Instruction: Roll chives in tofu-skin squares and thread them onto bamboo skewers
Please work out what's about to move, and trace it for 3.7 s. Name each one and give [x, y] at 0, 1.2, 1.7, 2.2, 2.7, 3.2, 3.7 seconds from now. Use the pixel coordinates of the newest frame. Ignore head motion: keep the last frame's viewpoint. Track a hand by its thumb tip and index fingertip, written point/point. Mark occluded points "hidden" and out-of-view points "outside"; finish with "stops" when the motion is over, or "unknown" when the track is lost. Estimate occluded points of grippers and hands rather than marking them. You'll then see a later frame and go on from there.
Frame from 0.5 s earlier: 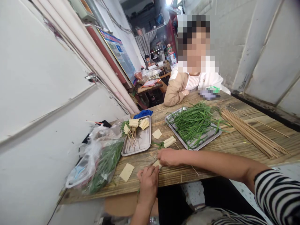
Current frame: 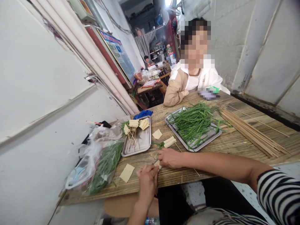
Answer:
tofu-skin chive roll: [157, 165] [157, 163] [159, 160] stops
bamboo skewer with tofu rolls: [172, 143] [172, 143] [171, 144] [173, 134] [171, 170] stops
left hand: [157, 168]/[161, 168] [157, 166]/[159, 163] [157, 165]/[160, 160] [157, 162]/[160, 163] stops
right hand: [162, 166]/[167, 166] [159, 164]/[162, 162] [178, 147]/[178, 149] [183, 139]/[179, 137] [181, 173]/[177, 175] [181, 173]/[179, 176] [181, 172]/[180, 176]

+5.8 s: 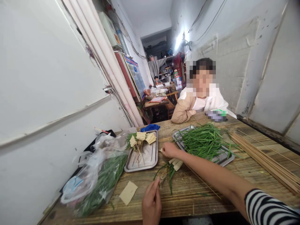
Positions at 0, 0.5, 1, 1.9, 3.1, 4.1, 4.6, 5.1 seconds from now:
tofu-skin square: [161, 150] [160, 180] [169, 201] [166, 200] [176, 199] stops
left hand: [157, 190]/[158, 178] [161, 186]/[161, 179] [167, 223]/[167, 199] [169, 224]/[169, 202] [187, 166]/[189, 157] [190, 140]/[190, 141] [200, 148]/[200, 146] [205, 147]/[204, 148]
right hand: [164, 153]/[164, 154] [167, 177]/[168, 177] [176, 214]/[172, 209] [166, 187]/[166, 179] [206, 150]/[206, 152] [216, 151]/[211, 144] unknown

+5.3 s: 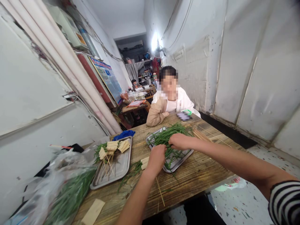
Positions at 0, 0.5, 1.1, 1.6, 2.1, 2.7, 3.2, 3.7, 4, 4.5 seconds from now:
tofu-skin square: [139, 201] [139, 201] [139, 201] [139, 201] [139, 201] [139, 201] [139, 201] [136, 201] [138, 197] [135, 195]
small bunch of chives: [168, 149] [163, 148] [160, 154] [150, 174] [140, 178] [138, 165] [125, 204] [130, 201] [132, 206] [134, 204]
left hand: [166, 149]/[167, 150] [161, 142]/[166, 142] [167, 146]/[164, 153] [168, 157]/[164, 162] [157, 161]/[158, 169] [143, 163]/[147, 167] [131, 200]/[126, 205] [135, 199]/[138, 194] [136, 204]/[137, 195] [136, 207]/[141, 203]
right hand: [173, 146]/[173, 147] [161, 142]/[164, 144] [166, 148]/[161, 140] [172, 159]/[168, 158] [169, 156]/[173, 161] [145, 182]/[141, 179] [133, 200]/[126, 194] [139, 199]/[141, 199] [140, 202]/[142, 200] [142, 209]/[145, 205]

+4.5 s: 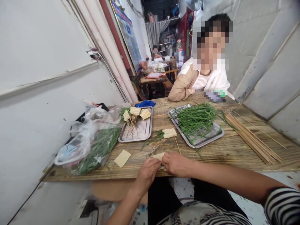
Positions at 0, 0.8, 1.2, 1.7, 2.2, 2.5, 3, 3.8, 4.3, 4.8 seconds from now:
right hand: [164, 169]/[166, 167] [164, 162]/[164, 164] [164, 167]/[162, 165] [161, 165]/[166, 166] [161, 164]/[166, 164] [162, 166]/[164, 166] [163, 166]/[165, 165] [161, 163]/[163, 162] stops

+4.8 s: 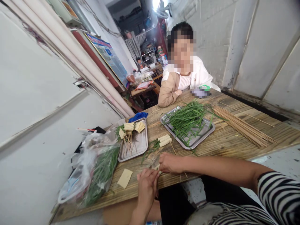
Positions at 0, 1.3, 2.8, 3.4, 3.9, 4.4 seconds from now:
tofu-skin chive roll: [164, 138] [164, 138] [164, 138] [164, 138] [166, 171] [164, 173]
bamboo skewer with tofu rolls: [166, 142] [166, 142] [166, 142] [167, 144] [172, 176] [170, 177]
small bunch of chives: hidden hidden [145, 157] [148, 165] [151, 172] [147, 180]
left hand: [158, 173]/[161, 173] [157, 171]/[160, 172] [157, 168]/[159, 165] [157, 167]/[159, 165] [157, 165]/[157, 169] [157, 164]/[158, 169]
right hand: [161, 173]/[165, 171] [161, 171]/[163, 169] [174, 149]/[172, 148] [178, 153]/[171, 146] [188, 181]/[183, 183] [185, 180]/[180, 182]

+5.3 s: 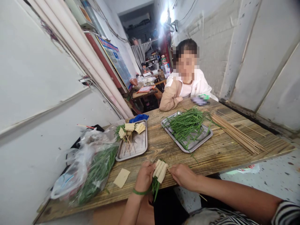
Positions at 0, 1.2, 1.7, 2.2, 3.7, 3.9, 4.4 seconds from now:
tofu-skin chive roll: [158, 169] [160, 161] stops
bamboo skewer with tofu rolls: [162, 171] [163, 162] stops
single bamboo skewer: hidden hidden [237, 126] hidden [188, 170] [188, 170] [185, 169]
left hand: [156, 166]/[158, 171] [162, 170]/[160, 164] [162, 175]/[162, 165] [163, 173]/[159, 163] [163, 172]/[162, 165] stops
right hand: [174, 174]/[173, 177] [173, 165]/[172, 164] [242, 128]/[239, 129] unknown

